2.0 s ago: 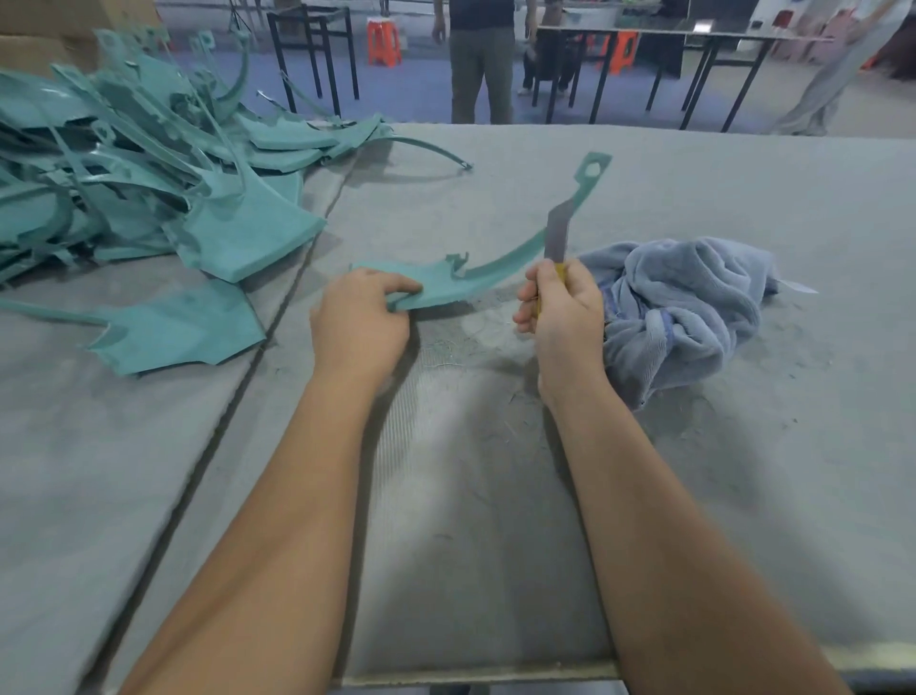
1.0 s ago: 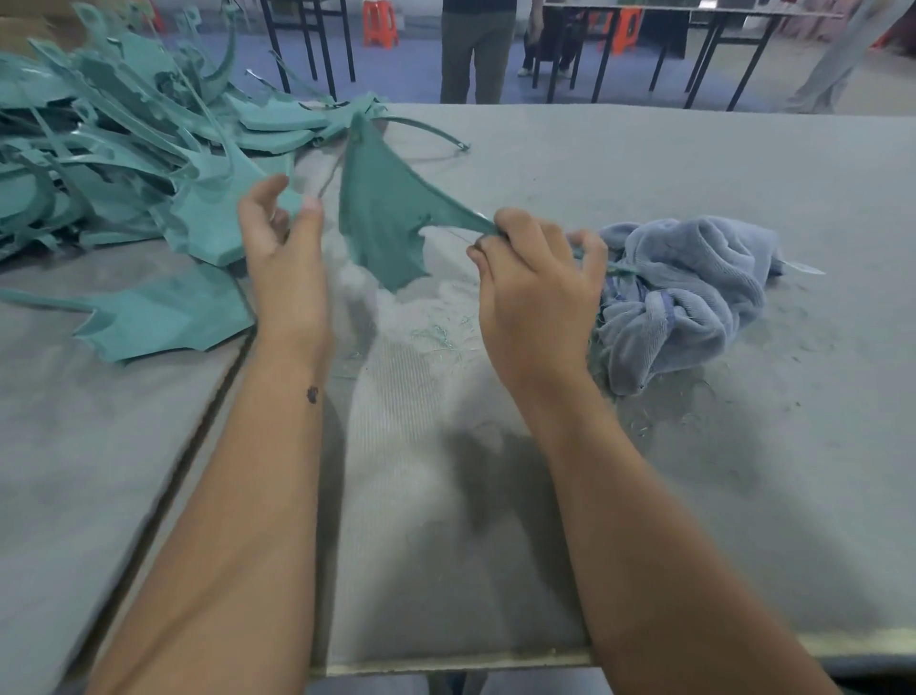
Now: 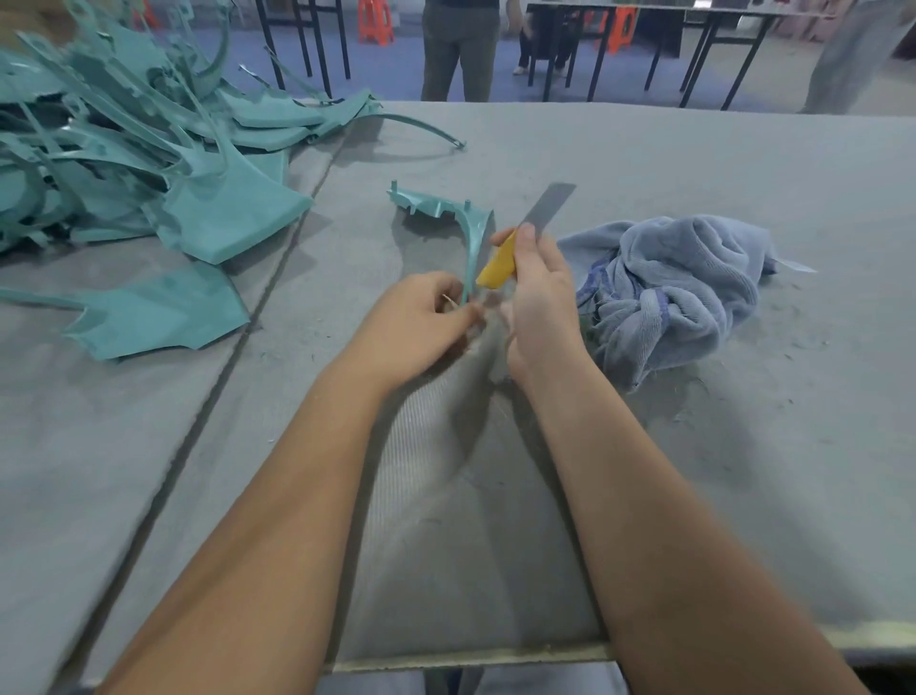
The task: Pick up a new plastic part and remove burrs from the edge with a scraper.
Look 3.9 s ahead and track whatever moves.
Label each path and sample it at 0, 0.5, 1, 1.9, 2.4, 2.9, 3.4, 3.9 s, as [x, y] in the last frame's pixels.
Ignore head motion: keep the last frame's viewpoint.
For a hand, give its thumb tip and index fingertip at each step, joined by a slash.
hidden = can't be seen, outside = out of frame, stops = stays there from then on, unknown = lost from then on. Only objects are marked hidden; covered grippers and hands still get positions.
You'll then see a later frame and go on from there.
teal curved plastic part: [462, 215] [445, 203] [444, 188] [454, 197] [460, 204] [459, 189] [473, 194] [481, 208]
yellow-handled scraper knife: [524, 236] [458, 266] [451, 269] [436, 280] [465, 264] [454, 265] [428, 282] [437, 281]
left hand: [486, 301]/[468, 316] [423, 268]/[417, 315] [455, 302]/[443, 297] [456, 281]/[460, 282] [434, 283]/[452, 285] [415, 261]/[424, 286] [450, 282]/[429, 300] [458, 272]/[454, 314]
right hand: [525, 230]/[497, 248] [461, 266]/[456, 280] [455, 272]/[452, 294] [446, 280]/[454, 307] [471, 258]/[470, 287] [460, 259]/[461, 288] [445, 283]/[449, 305] [451, 278]/[457, 303]

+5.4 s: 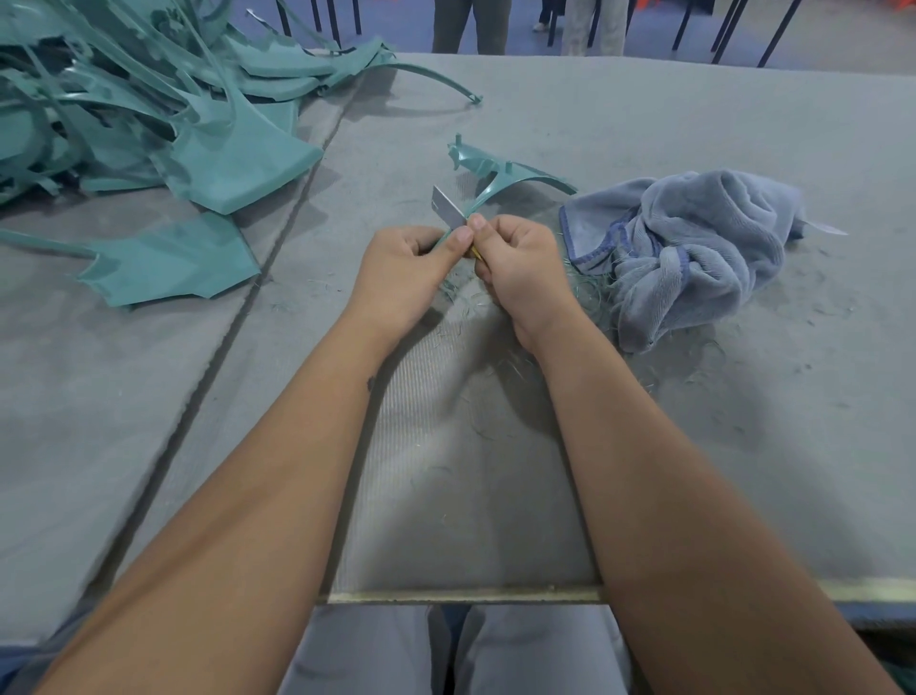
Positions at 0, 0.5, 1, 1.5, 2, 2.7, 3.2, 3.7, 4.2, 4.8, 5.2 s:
teal curved plastic part: [502, 175] [498, 171] [529, 167] [538, 176] [538, 186] [533, 182] [538, 186] [541, 187] [489, 204] [511, 197] [523, 194]
yellow-handled scraper knife: [464, 228] [486, 213] [454, 237] [452, 235] [502, 209] [465, 219] [479, 205] [515, 206] [479, 230] [473, 216] [512, 209]
left hand: [465, 227]/[476, 262] [434, 227]/[449, 233] [463, 257]/[458, 253] [472, 229]/[467, 258] [472, 233]/[482, 238] [461, 231]/[477, 245] [481, 205]/[486, 224] [476, 205]/[482, 234] [432, 245]/[435, 252] [471, 210]/[485, 227] [456, 205]/[458, 238]
right hand: [472, 220]/[482, 258] [494, 206]/[487, 231] [464, 232]/[460, 258] [471, 230]/[468, 264] [515, 206]/[509, 236] [476, 224]/[470, 244] [493, 219]/[481, 237] [522, 210]/[511, 232] [488, 230]/[483, 252] [487, 220]/[474, 238] [517, 213]/[505, 231]

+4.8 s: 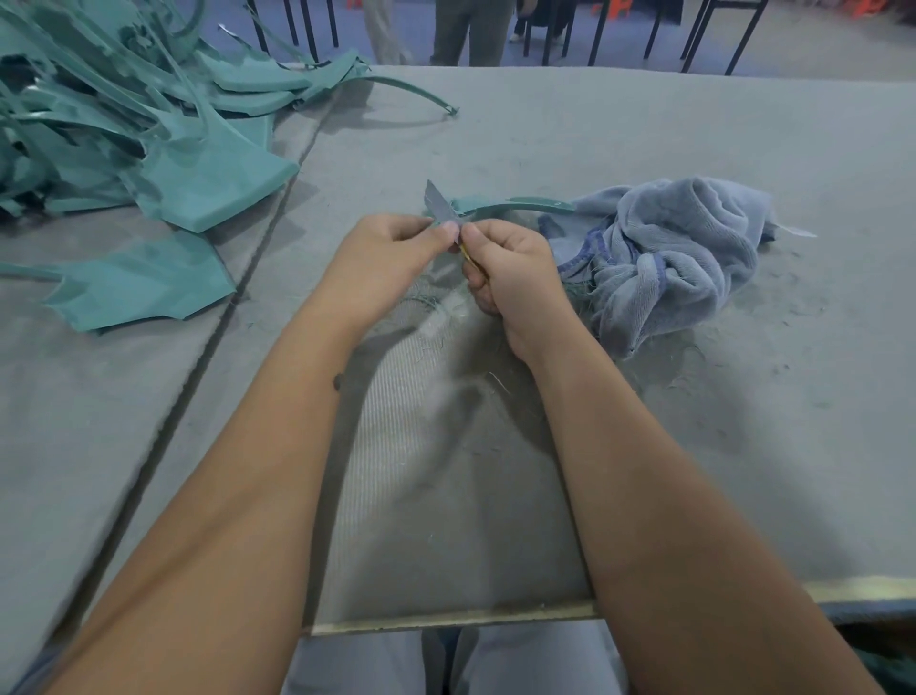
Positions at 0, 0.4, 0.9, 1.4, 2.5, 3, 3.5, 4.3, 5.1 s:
teal curved plastic part: [490, 208] [501, 205] [490, 204] [466, 170] [449, 221] [448, 209] [447, 213] [448, 213] [462, 224]
yellow-handled scraper knife: [452, 228] [491, 220] [525, 212] [555, 204] [534, 231] [541, 231] [515, 240] [520, 237] [499, 236]
left hand: [450, 222]/[464, 238] [434, 217]/[437, 250] [428, 213]/[427, 235] [391, 189]/[402, 205] [422, 241]/[415, 221] [415, 222]/[404, 228] [415, 225]/[404, 230] [414, 225]/[403, 230] [449, 246]/[435, 237]
right hand: [466, 231]/[454, 249] [497, 223]/[485, 241] [530, 220]/[514, 234] [571, 194]/[538, 205] [548, 225]/[525, 245] [547, 231]/[532, 258] [522, 240]/[510, 268] [525, 238]/[521, 263] [506, 245]/[510, 276]

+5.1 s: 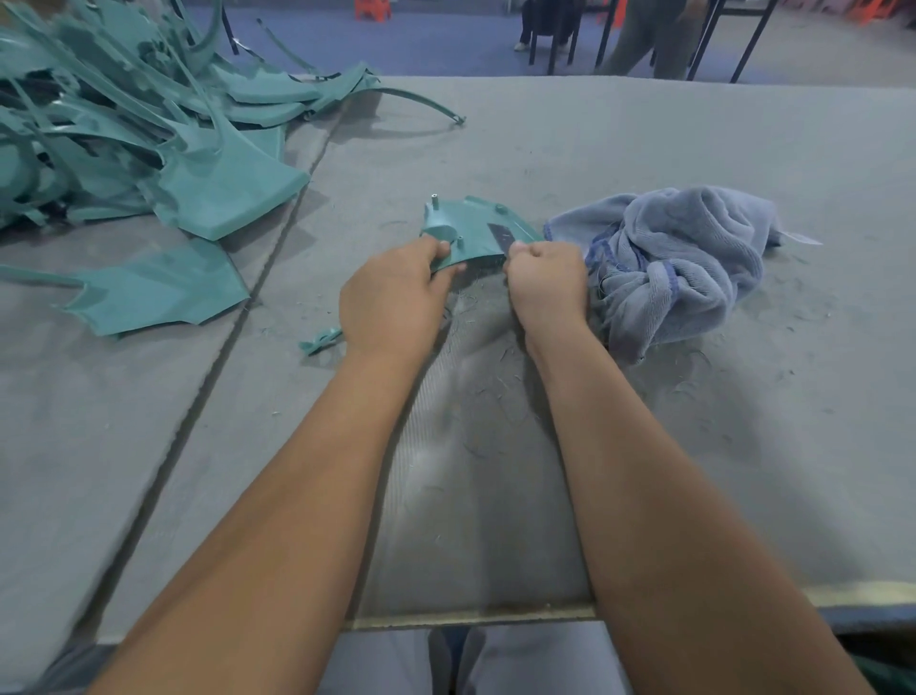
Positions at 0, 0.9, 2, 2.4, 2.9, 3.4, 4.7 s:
teal curved plastic part: [469, 232] [453, 216] [452, 230] [454, 225] [452, 225] [437, 219] [458, 146]
yellow-handled scraper knife: [505, 244] [547, 218] [524, 244] [496, 245] [531, 241] [525, 234] [468, 242]
left hand: [457, 253]/[443, 244] [411, 226]/[396, 235] [435, 252]/[422, 256] [431, 246]/[422, 250] [430, 244]/[423, 246] [425, 242]/[403, 264] [435, 222]/[443, 226]
right hand: [512, 252]/[517, 282] [549, 225]/[516, 232] [526, 257]/[526, 266] [504, 247]/[504, 268] [530, 241]/[517, 244] [527, 244]/[519, 257] [473, 238]/[456, 241]

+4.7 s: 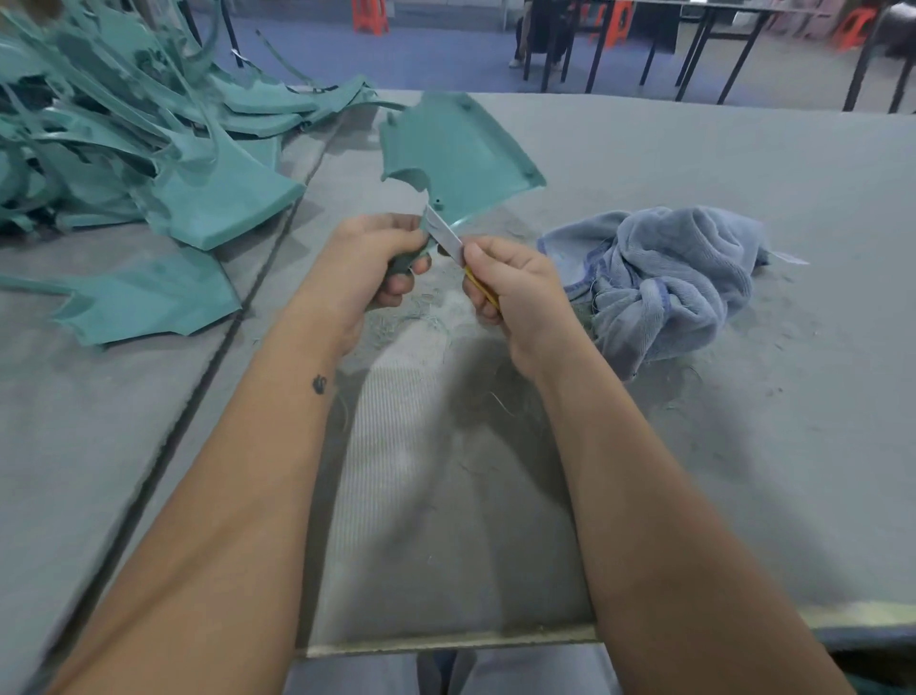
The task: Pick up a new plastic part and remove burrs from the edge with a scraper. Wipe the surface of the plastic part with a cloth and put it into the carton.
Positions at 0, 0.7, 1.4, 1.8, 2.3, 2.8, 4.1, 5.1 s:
teal curved plastic part: [452, 162] [469, 174] [464, 185] [456, 179] [459, 185] [458, 179] [425, 158] [458, 203]
yellow-handled scraper knife: [461, 257] [481, 243] [527, 240] [470, 251] [480, 246] [483, 244] [448, 310] [448, 310]
blue-grey cloth: [664, 279] [664, 279] [664, 279] [664, 279] [664, 279] [664, 279] [664, 279] [589, 293]
left hand: [429, 237]/[436, 240] [461, 248]/[461, 236] [451, 257]/[455, 234] [448, 260]/[453, 249] [448, 255]/[451, 267] [447, 257]/[456, 246] [363, 218]/[379, 224] [393, 257]/[418, 243]
right hand: [466, 253]/[449, 256] [487, 241]/[473, 251] [525, 241]/[510, 240] [476, 248]/[460, 256] [484, 247]/[471, 256] [490, 246]/[475, 254] [495, 212]/[481, 228] [566, 201]/[565, 223]

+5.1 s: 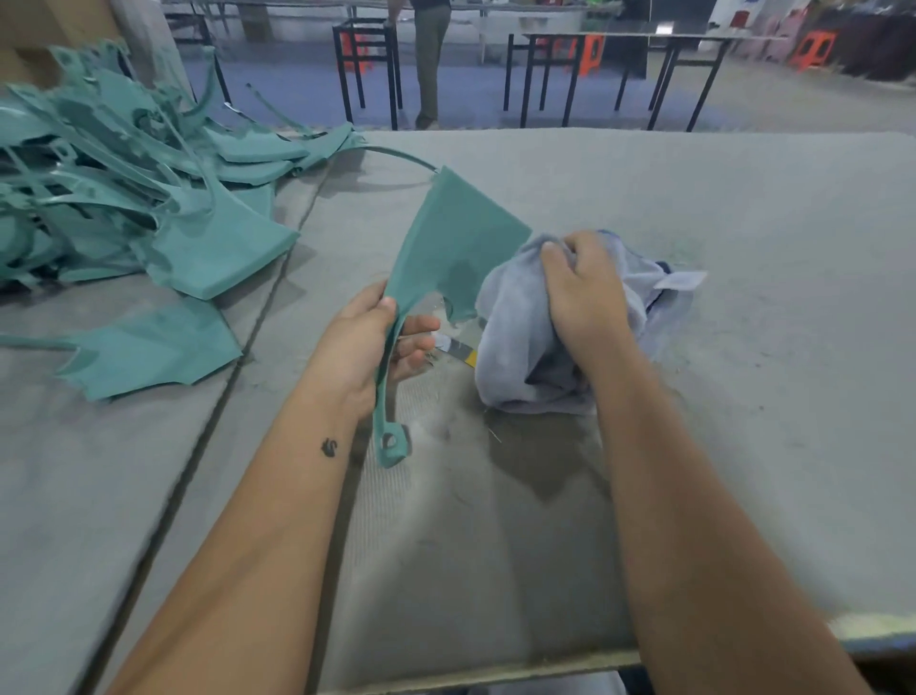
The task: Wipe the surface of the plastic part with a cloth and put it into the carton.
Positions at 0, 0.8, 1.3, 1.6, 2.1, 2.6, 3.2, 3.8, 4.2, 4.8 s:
teal curved plastic part: [447, 246] [395, 246] [441, 237] [441, 237] [426, 228] [441, 222] [439, 225] [420, 248] [422, 245] [418, 239]
left hand: [387, 299]/[411, 286] [376, 288]/[368, 281] [411, 287]/[421, 269] [404, 279]/[413, 260] [400, 283]/[397, 254] [409, 281]/[416, 257] [407, 285]/[412, 260] [381, 299]/[388, 275] [384, 298]/[391, 267] [380, 291]/[390, 267]
right hand: [547, 241]/[548, 260] [552, 238]/[560, 234] [470, 279]/[458, 273] [464, 312]/[448, 315] [489, 282]/[477, 279] [469, 296]/[452, 301] [482, 295]/[456, 295] [524, 260]/[516, 246] [486, 296]/[459, 285] [481, 286]/[457, 279]

